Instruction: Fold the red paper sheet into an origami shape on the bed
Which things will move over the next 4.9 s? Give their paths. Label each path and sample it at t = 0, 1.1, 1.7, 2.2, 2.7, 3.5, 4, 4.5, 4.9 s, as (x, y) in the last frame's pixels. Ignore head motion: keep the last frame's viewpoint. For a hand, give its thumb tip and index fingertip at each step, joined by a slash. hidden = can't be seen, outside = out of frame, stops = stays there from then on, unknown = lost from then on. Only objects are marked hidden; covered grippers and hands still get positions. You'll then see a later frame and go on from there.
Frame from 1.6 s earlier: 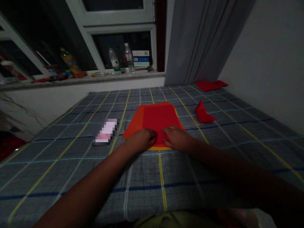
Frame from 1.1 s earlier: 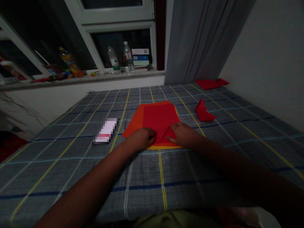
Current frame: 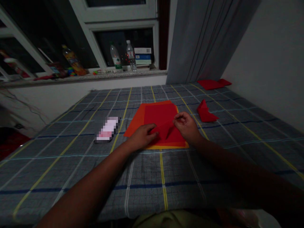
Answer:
red paper being folded: (165, 131) (163, 132) (162, 132) (164, 132) (163, 132) (161, 133) (160, 133) stops
left hand: (158, 133)/(157, 134) (163, 137)/(160, 133) (163, 137)/(159, 125) (162, 137)/(160, 120) (158, 135)/(160, 121) (161, 133)/(157, 125) (161, 130)/(157, 124) (156, 125)/(151, 127) (155, 125)/(151, 126)
right hand: (173, 121)/(176, 118) (162, 134)/(166, 129) (162, 134)/(164, 124) (165, 132)/(161, 122) (167, 130)/(162, 124) (165, 131)/(161, 126) (162, 136)/(162, 123) (163, 134)/(164, 124) (164, 135)/(165, 127)

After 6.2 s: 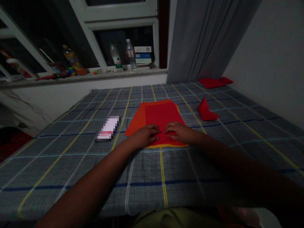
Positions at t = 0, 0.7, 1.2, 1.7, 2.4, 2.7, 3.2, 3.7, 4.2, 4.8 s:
left hand: (158, 139)/(163, 134) (157, 139)/(161, 134) (155, 139)/(162, 133) (161, 139)/(162, 134) (163, 143)/(162, 134) (157, 139)/(162, 132) (161, 137)/(164, 132) (160, 138)/(164, 131) (160, 132)/(159, 122) (162, 128)/(160, 133)
right hand: (167, 136)/(164, 135) (163, 139)/(164, 134) (169, 137)/(164, 135) (167, 135)/(164, 134) (172, 132)/(164, 135) (171, 134)/(164, 135) (168, 130)/(165, 129) (166, 141)/(165, 126) (166, 130)/(165, 131) (165, 126)/(166, 129)

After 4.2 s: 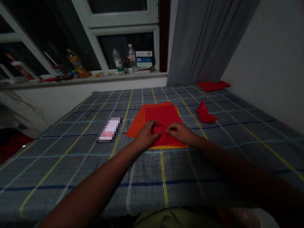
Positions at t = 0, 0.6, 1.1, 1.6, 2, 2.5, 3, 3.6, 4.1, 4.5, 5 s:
red paper being folded: (163, 134) (163, 137) (166, 136) (164, 135) (159, 127) (159, 122) (162, 123) (166, 130) (165, 134) stops
left hand: (161, 133)/(160, 123) (162, 129)/(160, 134) (164, 130)/(163, 131) (161, 126)/(160, 130) (147, 118)/(147, 120) (142, 117)/(141, 119) (156, 124)/(149, 121) (162, 137)/(168, 132) (162, 140)/(164, 135) (164, 144)/(163, 131) (162, 145)/(162, 133)
right hand: (166, 132)/(166, 133) (166, 128)/(166, 131) (168, 126)/(167, 129) (166, 126)/(168, 128) (171, 122)/(173, 123) (175, 118)/(176, 119) (168, 123)/(169, 120) (168, 127)/(172, 120) (171, 131)/(165, 126) (169, 137)/(163, 132) (170, 138)/(165, 132)

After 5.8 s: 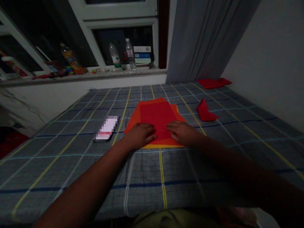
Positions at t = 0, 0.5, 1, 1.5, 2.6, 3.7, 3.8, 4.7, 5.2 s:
left hand: (156, 137)/(156, 132) (154, 135)/(156, 133) (161, 141)/(163, 132) (155, 139)/(156, 135) (162, 140)/(151, 136) (151, 131)/(148, 132) (152, 131)/(149, 131) (150, 131)/(150, 128) (150, 130)/(152, 126)
right hand: (171, 133)/(165, 129) (176, 128)/(173, 126) (166, 138)/(161, 128) (165, 138)/(161, 130) (165, 138)/(161, 130) (165, 138)/(161, 130) (165, 138)/(161, 130) (164, 138)/(161, 130) (167, 133)/(161, 123)

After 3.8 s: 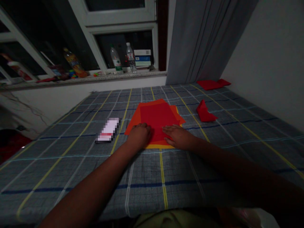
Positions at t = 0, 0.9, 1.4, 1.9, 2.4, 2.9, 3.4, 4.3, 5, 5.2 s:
red paper being folded: (157, 134) (158, 134) (158, 131) (161, 130) (163, 129) (166, 126) (162, 122) (159, 109) (166, 126) (166, 129)
red origami boat: (205, 113) (205, 113) (205, 113) (205, 113) (205, 113) (205, 113) (204, 106) (166, 130) (168, 141) (168, 141)
left hand: (152, 132)/(150, 132) (151, 132)/(150, 129) (150, 131)/(152, 127) (152, 131)/(157, 128) (158, 136)/(160, 133) (158, 135)/(163, 131) (152, 130)/(155, 126) (146, 122)/(144, 118) (148, 125)/(147, 124) (151, 132)/(153, 130)
right hand: (165, 139)/(162, 131) (165, 139)/(161, 131) (168, 134)/(161, 124) (169, 129)/(166, 128) (167, 131)/(168, 132) (176, 121)/(173, 120) (193, 115)/(195, 113) (172, 126)/(170, 128) (185, 109)/(180, 113) (178, 120)/(174, 120)

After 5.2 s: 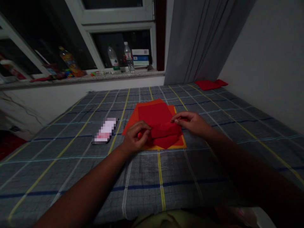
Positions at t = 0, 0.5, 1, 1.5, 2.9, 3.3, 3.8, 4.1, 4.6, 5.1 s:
red paper being folded: (164, 130) (166, 128) (166, 129) (173, 117) (171, 130) (168, 131) stops
red origami boat: (166, 142) (166, 142) (166, 142) (163, 139) (152, 134) (155, 132) (154, 130) stops
left hand: (149, 132)/(151, 130) (155, 139)/(163, 135) (157, 139)/(167, 135) (154, 141)/(144, 148) (146, 125)/(147, 125) (156, 133)/(151, 120) (154, 131)/(150, 120) (154, 131)/(149, 120) (155, 130)/(149, 120) (157, 129)/(148, 119)
right hand: (176, 120)/(172, 121) (171, 129)/(167, 126) (169, 131)/(169, 132) (177, 119)/(175, 118) (167, 126)/(165, 121) (164, 130)/(162, 125) (163, 135)/(160, 126) stops

